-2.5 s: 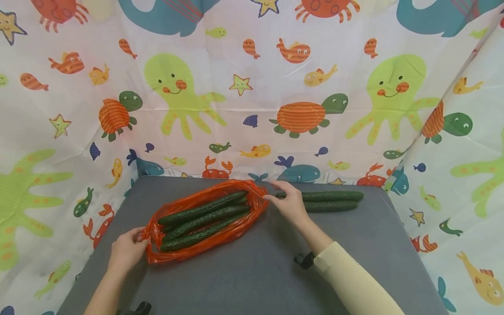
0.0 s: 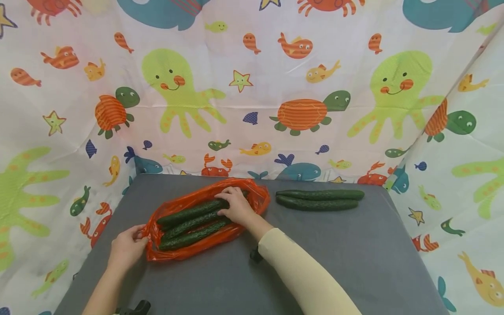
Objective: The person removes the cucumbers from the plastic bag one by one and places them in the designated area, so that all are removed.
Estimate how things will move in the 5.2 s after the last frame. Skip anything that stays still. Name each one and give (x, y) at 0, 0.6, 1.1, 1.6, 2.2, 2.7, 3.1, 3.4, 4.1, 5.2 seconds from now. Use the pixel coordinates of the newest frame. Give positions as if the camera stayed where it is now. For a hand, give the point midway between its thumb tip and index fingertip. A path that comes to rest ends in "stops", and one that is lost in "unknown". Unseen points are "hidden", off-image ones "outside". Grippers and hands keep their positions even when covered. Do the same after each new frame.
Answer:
green cucumber: (201, 209) (202, 209) (197, 209) (197, 208) (211, 198) (230, 195) (242, 194) (253, 197) (274, 201) (307, 205)
right hand: (219, 204) (217, 204) (214, 204) (215, 203) (230, 194) (248, 191) (260, 192) (271, 194) (288, 200) (320, 205)

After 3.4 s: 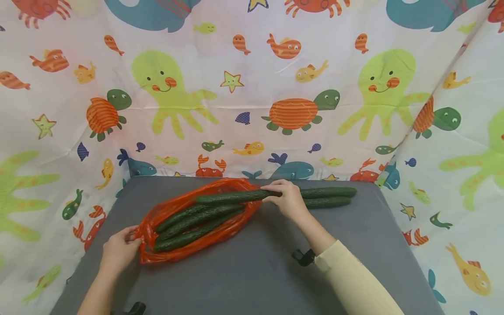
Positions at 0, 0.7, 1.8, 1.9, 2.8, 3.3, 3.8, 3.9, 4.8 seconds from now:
green cucumber: (247, 196) (267, 200) (300, 203) (302, 204) (316, 212) stops
right hand: (264, 193) (281, 198) (313, 203) (315, 204) (325, 210) (331, 208) (321, 204) (319, 204) (291, 198)

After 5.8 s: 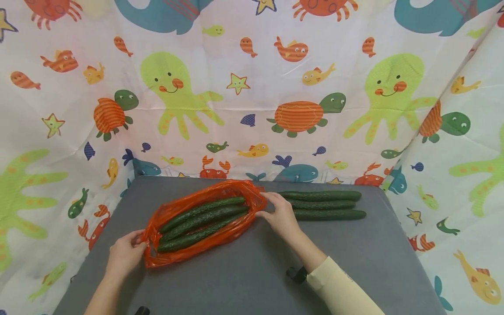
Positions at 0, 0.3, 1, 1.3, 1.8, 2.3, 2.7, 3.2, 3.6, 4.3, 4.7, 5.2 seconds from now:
green cucumber: (199, 235) (199, 235) (199, 235) (199, 235) (199, 235) (199, 236) (199, 237) (201, 233) (202, 222) (192, 221) (210, 213) (230, 214)
right hand: (260, 203) (244, 205) (224, 204) (222, 207) (218, 220) (213, 225) (213, 230) (212, 227) (211, 221) (204, 215) (220, 211) (242, 213)

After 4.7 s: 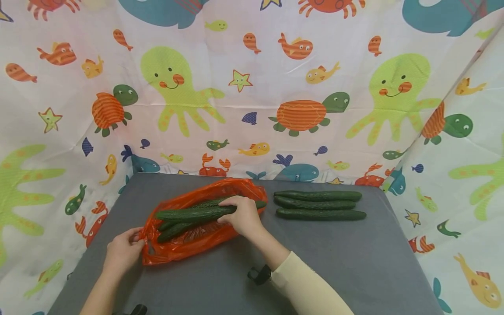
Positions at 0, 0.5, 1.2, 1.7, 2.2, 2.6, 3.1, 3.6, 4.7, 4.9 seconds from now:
green cucumber: (210, 212) (230, 214) (267, 216) (292, 222) (315, 224) (321, 225) stops
right hand: (220, 210) (242, 212) (273, 215) (297, 221) (320, 223) (326, 224) (325, 222) (290, 208) (215, 213) (215, 210)

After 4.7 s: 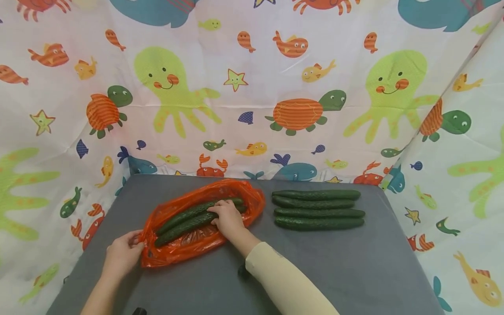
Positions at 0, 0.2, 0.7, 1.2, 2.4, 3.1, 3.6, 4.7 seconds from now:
green cucumber: (198, 221) (199, 218) (213, 208) (308, 230) (323, 235) stops
green cucumber: (197, 210) (197, 210) (197, 210) (197, 210) (197, 210) (198, 211) (196, 213) (223, 210)
right hand: (212, 214) (212, 210) (232, 203) (316, 228) (230, 201) (217, 205) (215, 206) (246, 206)

